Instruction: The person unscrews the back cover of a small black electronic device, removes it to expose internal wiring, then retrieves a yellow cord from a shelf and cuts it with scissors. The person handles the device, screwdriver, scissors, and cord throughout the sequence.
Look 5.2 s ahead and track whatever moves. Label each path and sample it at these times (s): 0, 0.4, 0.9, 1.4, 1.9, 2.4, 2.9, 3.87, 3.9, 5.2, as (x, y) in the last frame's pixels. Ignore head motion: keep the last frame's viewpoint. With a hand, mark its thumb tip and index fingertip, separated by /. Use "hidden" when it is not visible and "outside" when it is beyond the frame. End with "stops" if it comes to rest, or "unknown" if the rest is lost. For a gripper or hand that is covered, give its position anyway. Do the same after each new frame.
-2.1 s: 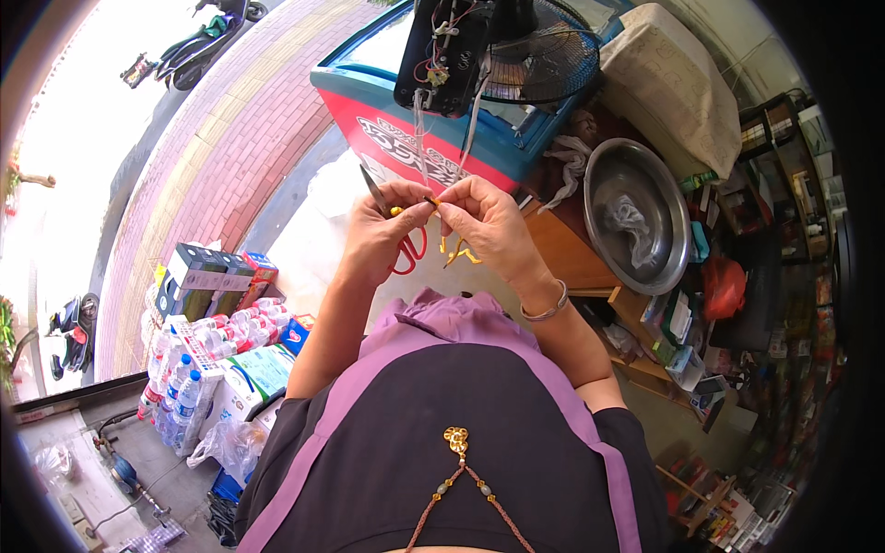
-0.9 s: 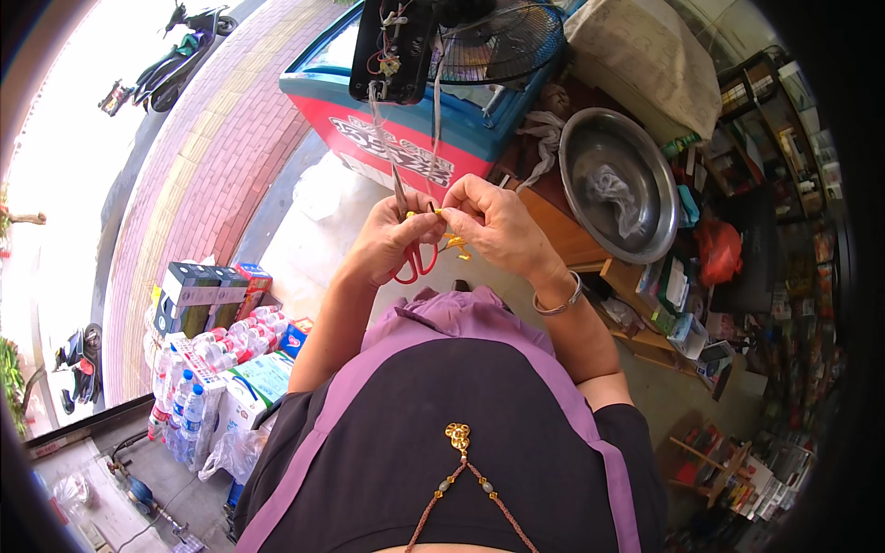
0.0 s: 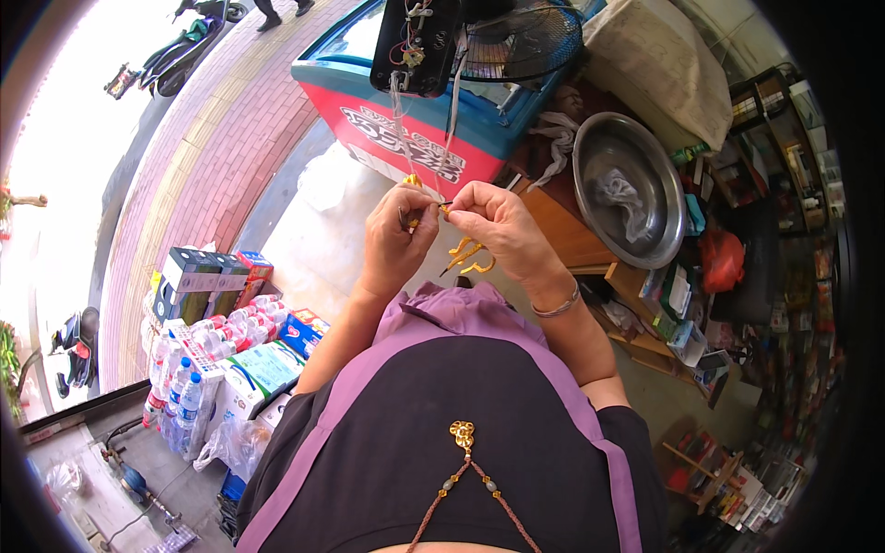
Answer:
red-handled scissors: (407, 221) (397, 218) (395, 229) (379, 224) (390, 237) (372, 282) (356, 250) (335, 226) (335, 223) (359, 218)
yellow cord: (452, 232) (444, 226) (434, 232) (433, 206) (423, 257) (416, 301) (393, 283) (368, 195) (369, 197) (394, 198)
left hand: (433, 208)/(428, 205) (429, 207)/(424, 207) (421, 204)/(421, 194) (403, 203)/(409, 200) (415, 252)/(394, 248) (398, 294)/(387, 290) (392, 267)/(390, 265) (336, 189)/(346, 189) (337, 189)/(347, 189) (374, 181)/(387, 174)
right hand: (453, 216)/(455, 217) (450, 215)/(450, 213) (434, 198)/(432, 201) (426, 201)/(433, 189) (404, 240)/(416, 248) (399, 277)/(414, 290) (399, 260)/(409, 272) (390, 134)/(368, 131) (391, 131)/(371, 129) (402, 177)/(399, 183)

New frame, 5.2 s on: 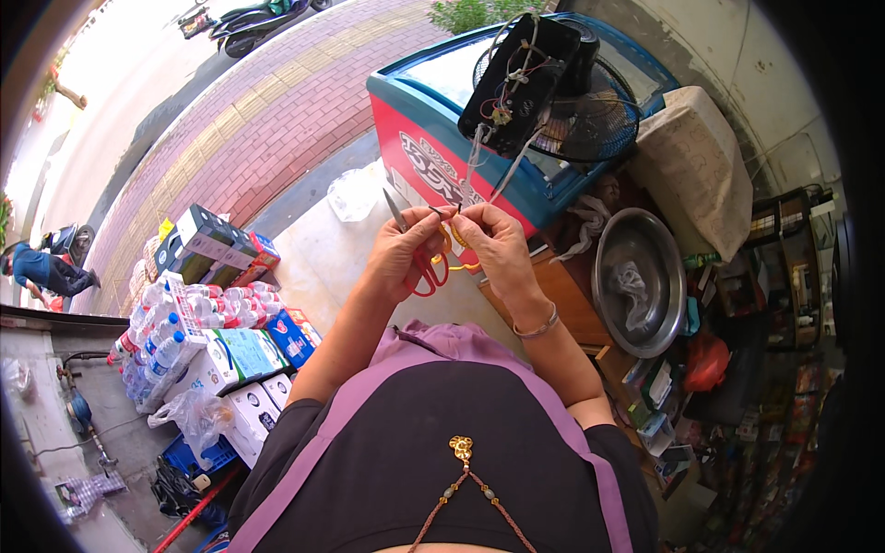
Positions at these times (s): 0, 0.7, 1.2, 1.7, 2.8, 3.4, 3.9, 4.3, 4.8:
yellow cord: (448, 235) (447, 254) (443, 243) (447, 253) (442, 245) (440, 254) (449, 247) (442, 254) (450, 256)
left hand: (436, 214)/(448, 212) (449, 231)/(454, 217) (451, 227)/(453, 207) (448, 231)/(449, 236) (435, 206)/(440, 214) (435, 207)/(438, 209) (437, 222)/(435, 216) (439, 233)/(434, 229) (449, 238)/(443, 233)
right hand: (461, 219)/(456, 223) (456, 222)/(451, 222) (471, 216)/(457, 218) (461, 225)/(456, 229) (456, 227)/(452, 217) (452, 247)/(449, 241) (461, 220)/(461, 211) (452, 233)/(450, 225) (465, 224)/(459, 222)

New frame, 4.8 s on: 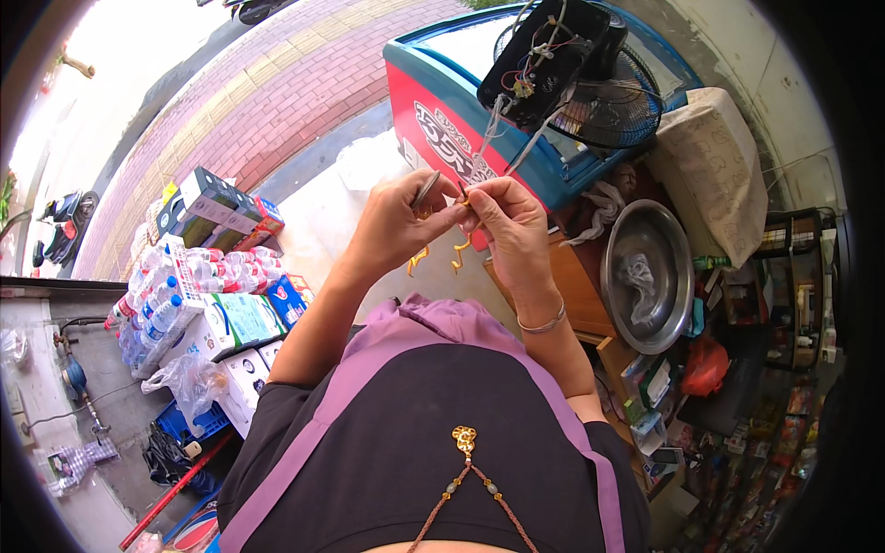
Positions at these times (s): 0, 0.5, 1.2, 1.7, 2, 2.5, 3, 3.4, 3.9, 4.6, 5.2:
red-handled scissors: (419, 200) (408, 208) (407, 216) (402, 210) (410, 200) (400, 191) (428, 216) (396, 207) (364, 191) (349, 189) (372, 228)
yellow cord: (459, 228) (450, 224) (451, 225) (454, 214) (459, 215) (469, 197) (470, 188) (468, 190) (453, 185) (458, 177) (460, 212)
left hand: (460, 209)/(453, 203) (447, 202)/(445, 205) (445, 195)/(446, 202) (442, 194)/(444, 192) (450, 199)/(450, 192) (441, 193)/(440, 186) (461, 191)/(468, 184) (440, 197)/(439, 194) (411, 188)/(408, 181) (385, 178)/(380, 176) (377, 207)/(374, 242)
right hand: (478, 196)/(471, 194) (467, 203)/(462, 193) (469, 203)/(466, 199) (469, 194)/(470, 187) (466, 194)/(471, 188) (490, 185)/(500, 185) (485, 187)/(499, 184) (486, 196)/(503, 190) (488, 198)/(495, 184) (522, 186)/(526, 179) (554, 194)/(544, 219)

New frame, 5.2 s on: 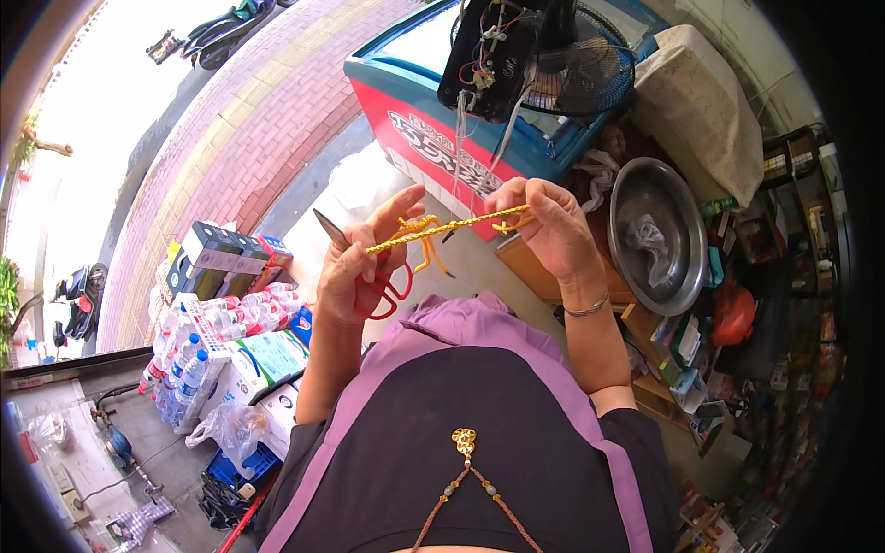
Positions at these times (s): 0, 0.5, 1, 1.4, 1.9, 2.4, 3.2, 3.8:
red-handled scissors: (359, 264) (404, 300) (416, 305) (379, 245) (346, 238) (325, 228) (223, 40) (500, 82)
yellow cord: (442, 228) (472, 271) (478, 276) (498, 215) (561, 160) (567, 153) (421, 126) (491, 157)
left hand: (359, 244)/(366, 276) (417, 263)/(410, 299) (432, 268)/(420, 301) (407, 220)/(412, 238) (374, 226)/(383, 237) (351, 211)/(364, 215) (281, 33)/(282, 22) (496, 113)/(491, 84)
right hand: (536, 185)/(531, 213) (553, 196)/(548, 228) (555, 206)/(552, 235) (620, 175)/(608, 202) (756, 128)/(752, 145) (802, 143)/(794, 137) (564, 275)/(569, 291) (531, 211)/(547, 170)

